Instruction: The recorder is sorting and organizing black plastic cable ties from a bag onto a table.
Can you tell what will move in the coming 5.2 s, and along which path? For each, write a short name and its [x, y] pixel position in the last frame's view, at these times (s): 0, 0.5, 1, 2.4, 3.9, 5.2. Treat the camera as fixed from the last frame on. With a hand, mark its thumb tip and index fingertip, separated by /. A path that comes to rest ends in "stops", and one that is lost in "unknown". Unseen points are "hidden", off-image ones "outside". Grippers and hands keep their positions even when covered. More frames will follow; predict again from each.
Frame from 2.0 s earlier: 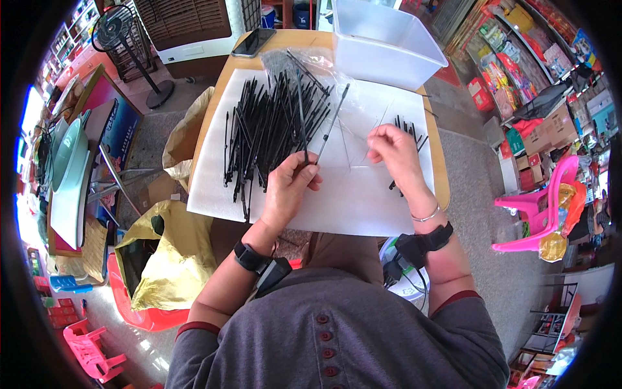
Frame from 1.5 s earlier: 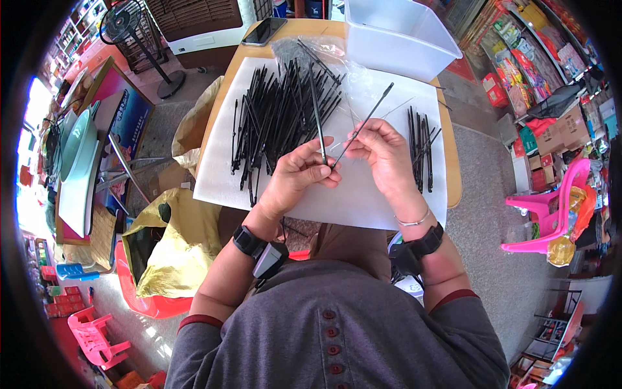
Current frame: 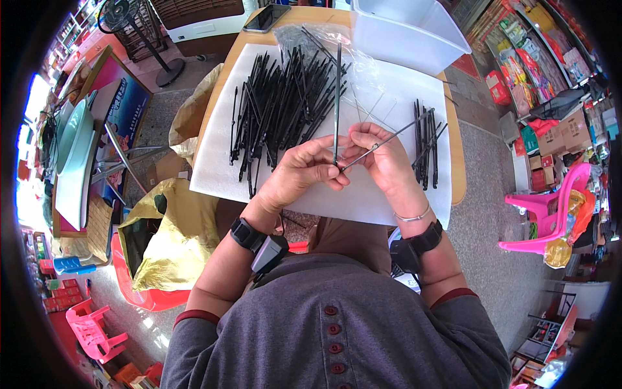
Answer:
black hinged plastic rod: [339, 151] [322, 150] [342, 152] [337, 150] hidden hidden
black hinged plastic rod: hidden hidden hidden hidden [307, 94] [301, 107]
left hand: [336, 170]/[344, 139] [328, 151]/[328, 149] [340, 162]/[339, 161] [346, 163]/[346, 152] [294, 139]/[293, 130] [314, 148]/[314, 143]
right hand: [356, 132]/[350, 131] [363, 144]/[357, 135] [371, 138]/[363, 137] [352, 141]/[352, 139] [309, 107]/[320, 97] [373, 133]/[373, 133]

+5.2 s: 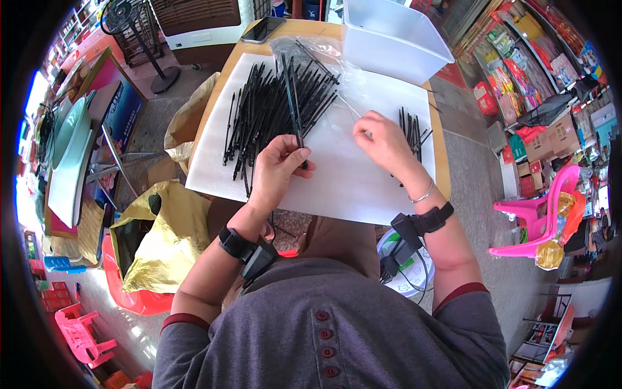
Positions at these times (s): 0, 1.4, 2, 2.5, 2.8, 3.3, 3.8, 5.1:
black hinged plastic rod: [294, 112] [296, 110] [298, 114] [299, 114] [300, 114] [303, 122] [302, 121] [321, 106]
thin metal wire: hidden [338, 155] [349, 150] [367, 133] [361, 122] [360, 126] [371, 130] [389, 136]
left hand: [305, 150]/[305, 145] [305, 156]/[306, 148] [304, 156]/[305, 152] [305, 158]/[306, 152] [306, 161]/[308, 151] [307, 162]/[308, 152] [308, 162]/[309, 151] [319, 153]/[321, 141]
right hand: [360, 137]/[360, 137] [357, 146]/[355, 141] [373, 162]/[362, 161] [365, 134]/[358, 136] [350, 138]/[347, 136] [351, 146]/[347, 145] [363, 140]/[358, 140] [378, 138]/[373, 134]

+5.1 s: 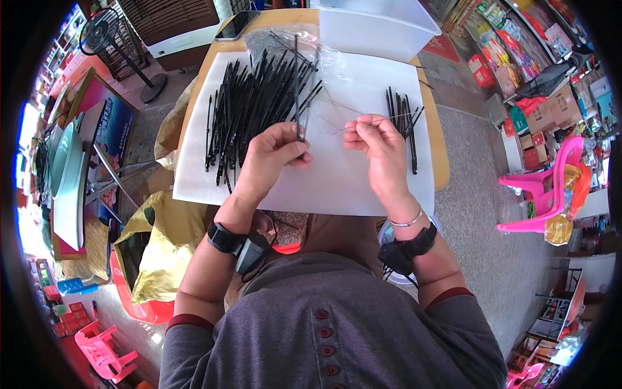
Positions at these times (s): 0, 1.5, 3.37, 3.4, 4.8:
black hinged plastic rod: [297, 97] [303, 129] [313, 135] [311, 134] [347, 123]
thin metal wire: [374, 121] [335, 121] hidden hidden hidden
left hand: [301, 147]/[303, 134] [305, 168]/[309, 147] [329, 160]/[329, 155] [329, 159]/[330, 155] [325, 170]/[324, 153]
right hand: [362, 124]/[357, 120] [329, 132]/[323, 130] [342, 142]/[335, 135] [343, 141]/[336, 134] [342, 130]/[345, 117]

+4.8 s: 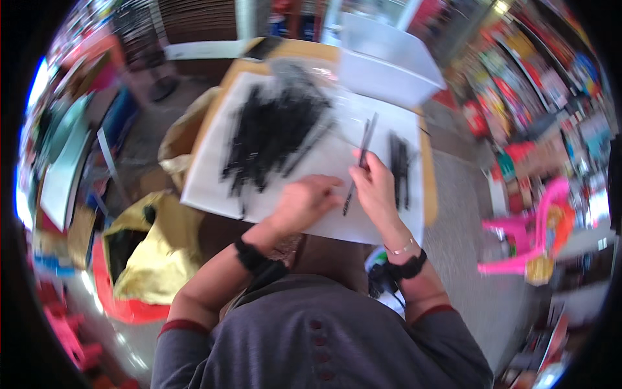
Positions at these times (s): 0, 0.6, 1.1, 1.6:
black hinged plastic rod: [308, 149] [308, 149] [308, 149] [331, 153]
left hand: [337, 199]/[337, 184] [320, 181]/[320, 174] [300, 179]/[292, 176] [305, 173]/[300, 172]
right hand: [357, 167]/[361, 155] [347, 168]/[355, 155] [335, 167]/[342, 161] [360, 168]/[365, 165]

